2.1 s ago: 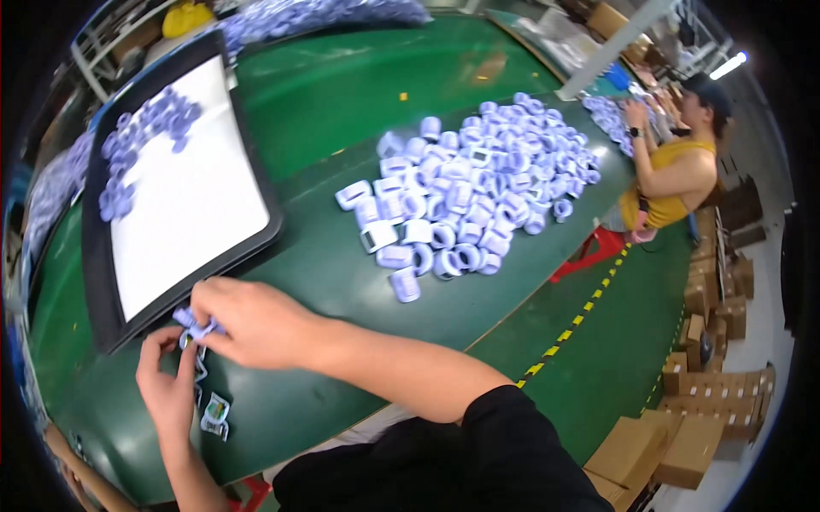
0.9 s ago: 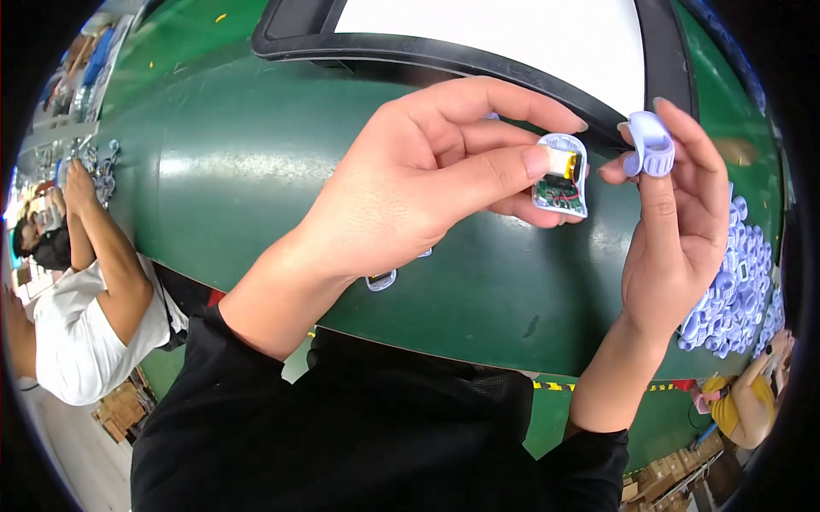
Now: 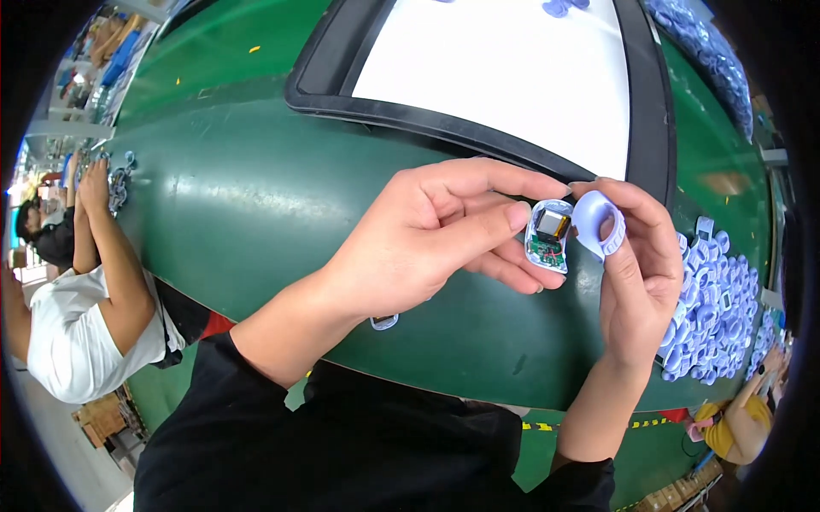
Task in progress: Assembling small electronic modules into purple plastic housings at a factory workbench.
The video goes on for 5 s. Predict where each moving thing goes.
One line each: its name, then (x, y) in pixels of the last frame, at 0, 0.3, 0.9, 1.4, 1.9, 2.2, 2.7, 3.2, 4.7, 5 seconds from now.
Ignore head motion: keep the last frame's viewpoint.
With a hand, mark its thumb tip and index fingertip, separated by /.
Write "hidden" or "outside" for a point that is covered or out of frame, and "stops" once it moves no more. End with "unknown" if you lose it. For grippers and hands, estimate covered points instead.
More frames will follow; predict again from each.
electronic module in purple shell: (548, 236) (546, 233) (543, 237) (541, 240) (554, 238) (559, 236) (568, 242) (563, 250) (527, 212) (526, 221)
purple ring housing: (598, 224) (595, 225) (597, 225) (585, 236) (558, 235) (562, 235) (566, 254) (563, 250) (524, 216) (525, 223)
left hand: (525, 207)/(553, 189) (522, 206)/(550, 187) (520, 210)/(549, 195) (523, 210)/(550, 197) (522, 218)/(557, 194) (537, 226)/(565, 191) (534, 249)/(549, 207) (544, 272)/(550, 221) (480, 205)/(503, 203) (496, 219)/(519, 198)
right hand: (609, 235)/(608, 181) (609, 237)/(602, 182) (611, 235)/(603, 182) (597, 242)/(599, 196) (571, 240)/(581, 193) (572, 236)/(591, 179) (572, 263)/(564, 214) (575, 253)/(559, 241) (557, 226)/(541, 189) (535, 221)/(509, 210)

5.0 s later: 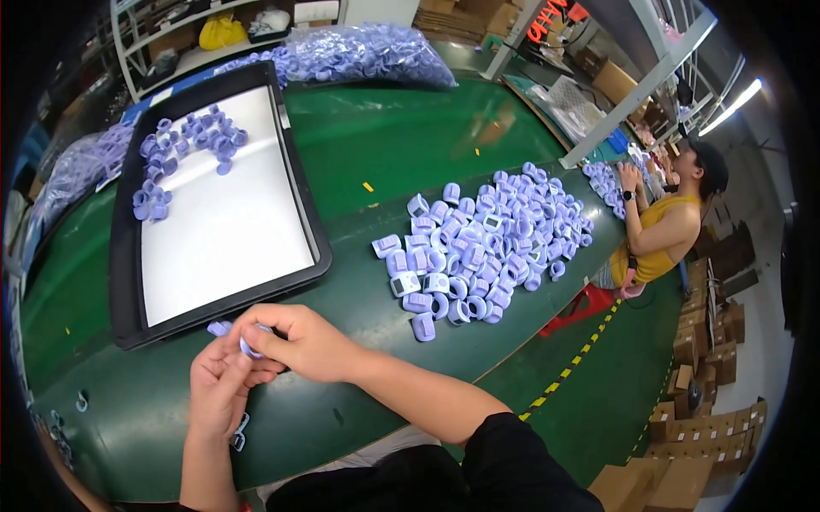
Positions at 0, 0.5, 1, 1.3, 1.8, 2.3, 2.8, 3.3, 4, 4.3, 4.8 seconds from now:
electronic module in purple shell: (252, 340) (255, 344) (259, 344) (272, 337) (363, 255) hidden hidden hidden hidden hidden hidden
purple ring housing: (252, 342) (255, 344) (259, 345) (273, 341) (363, 255) hidden hidden hidden hidden hidden hidden
electronic module in purple shell: hidden hidden hidden (209, 383) (209, 383) (209, 383) (216, 383) (235, 378) (234, 354) (238, 355) (241, 353)
purple ring housing: (219, 328) (219, 328) (219, 328) (219, 328) (219, 328) (219, 328) (219, 328) (258, 333) (292, 304) (289, 294) (277, 319)
left hand: (238, 351)/(249, 328) (240, 347)/(263, 332) (237, 347)/(268, 338) (252, 346)/(286, 344) (281, 371)/(294, 368) (188, 347)/(187, 352) (221, 378)/(203, 363) (239, 366)/(235, 346) (236, 349)/(239, 326) (236, 345)/(247, 328) (234, 343)/(251, 329)
right hand: (245, 340)/(234, 343) (253, 343)/(233, 332) (257, 356)/(235, 327) (265, 362)/(245, 327) (333, 245)/(341, 240) (430, 216)/(442, 219) (260, 351)/(236, 338) (276, 341)/(268, 331) (299, 309)/(288, 281) (299, 302)/(287, 270) (279, 313)/(275, 286)

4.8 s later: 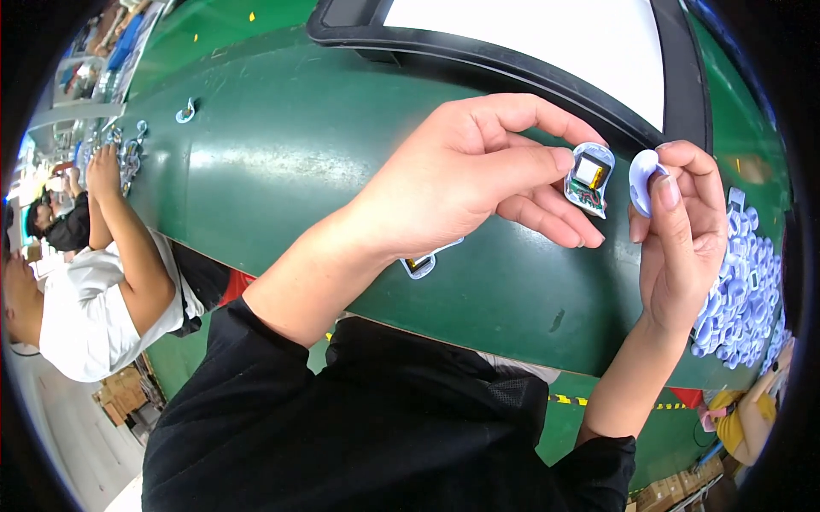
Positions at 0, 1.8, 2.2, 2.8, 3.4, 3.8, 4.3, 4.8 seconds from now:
electronic module in purple shell: (589, 179) (610, 207) (611, 203) (600, 189) (582, 219) (602, 186) (591, 198) (602, 196)
purple ring housing: (646, 182) (560, 187) (564, 187) (559, 173) (538, 201) (552, 170) (553, 183) (594, 198)
left hand: (574, 152)/(593, 154) (531, 137)/(532, 138) (541, 164)/(528, 148) (525, 168)/(510, 147) (518, 152)/(533, 150) (514, 136)/(529, 145) (531, 161)/(542, 155) (570, 172)/(587, 172)
right hand: (660, 181)/(659, 142) (582, 201)/(569, 158) (576, 194)/(567, 166) (566, 184)/(551, 172) (575, 191)/(559, 164) (594, 191)/(591, 134) (573, 166)/(552, 158) (601, 177)/(580, 146)

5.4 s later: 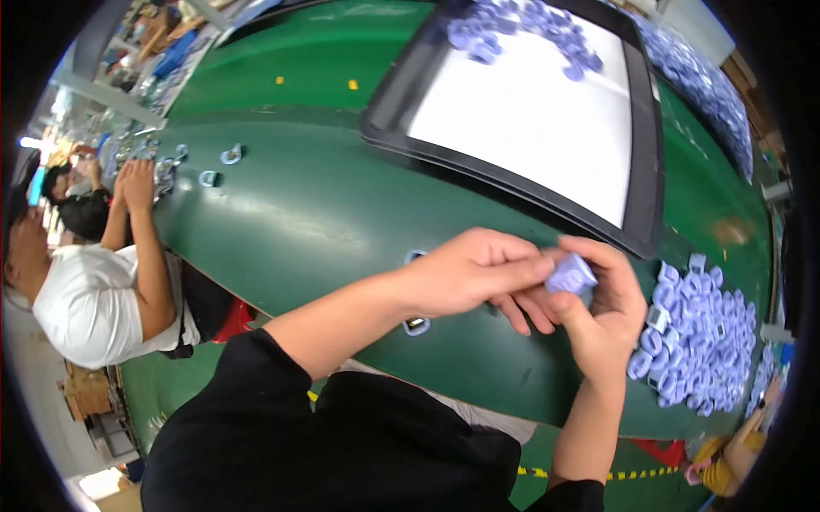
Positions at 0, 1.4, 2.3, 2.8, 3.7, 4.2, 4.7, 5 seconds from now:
handful of purple ring housings: (532, 23) (532, 23) (539, 26) (544, 30) (556, 26) (610, 268) (581, 269) (551, 258)
left hand: (549, 259)/(560, 284) (482, 133)/(477, 46) (537, 41)/(523, 17) (535, 46)/(546, 21) (575, 52)/(569, 25) (573, 278)/(641, 243) (549, 266)/(590, 248) (531, 128)/(554, 94)
right hand: (553, 291)/(577, 242) (596, 147)/(624, 113) (559, 50)/(572, 45) (547, 41)/(560, 41) (562, 35)/(562, 40) (601, 261)/(618, 232) (568, 267)/(597, 243) (506, 323)/(540, 281)

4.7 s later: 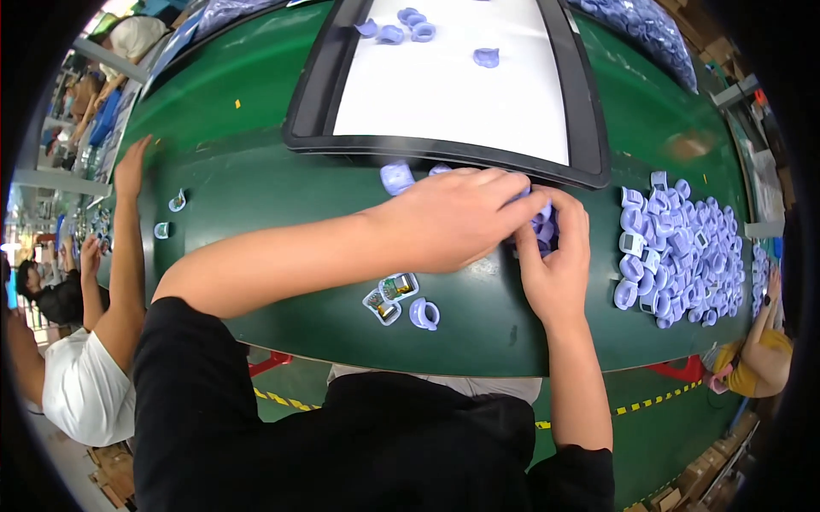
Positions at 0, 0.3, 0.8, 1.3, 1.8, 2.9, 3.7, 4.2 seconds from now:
handful of purple ring housings: (532, 218) (497, 215) stops
handful of purple ring housings: outside outside outside outside outside outside (393, 3) (450, 13)
left hand: (499, 224)/(534, 195) (440, 98)/(455, 59) (442, 66)/(429, 6) (437, 26)/outside outside (460, 9)/outside outside (453, 24)/(454, 13)
right hand: (520, 220)/(542, 189) (471, 290)/(491, 240) (501, 255)/(492, 221) (479, 71)/(482, 56) (468, 67)/(478, 57) (464, 63)/(476, 59) (461, 55)/(476, 53) (468, 48)/(477, 45)

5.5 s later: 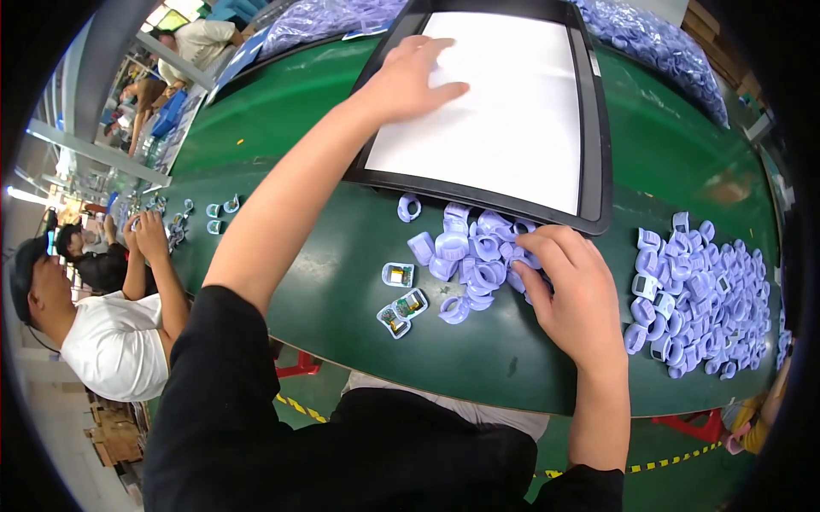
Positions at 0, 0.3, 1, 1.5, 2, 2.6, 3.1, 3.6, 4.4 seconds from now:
small bunch of purple ring housings: hidden (426, 62) (432, 67) (441, 72) (468, 73) (525, 235) (486, 224) stops
purple ring housing: hidden hidden hidden hidden (482, 95) (488, 95) (488, 95) (500, 98) (511, 163)
electronic module in purple shell: (397, 274) (397, 274) (397, 274) (397, 274) (397, 274) (397, 274) (397, 274) (397, 274) (416, 276)
left hand: (462, 90)/(451, 49) (447, 86)/(437, 56) (441, 76)/(428, 59) (450, 78)/(446, 64) (489, 73)/(493, 66) (505, 254)/(541, 247) (496, 120)/(509, 93) (489, 107)/(490, 99) (424, 281)/(416, 257)
right hand: (528, 268)/(530, 246) (538, 274)/(542, 253) (542, 247)/(544, 237) (552, 236)/(552, 232) (556, 233)/(556, 229) (564, 230)/(565, 224) (558, 231)/(561, 223) (547, 247)/(550, 229) (546, 263)/(550, 249)

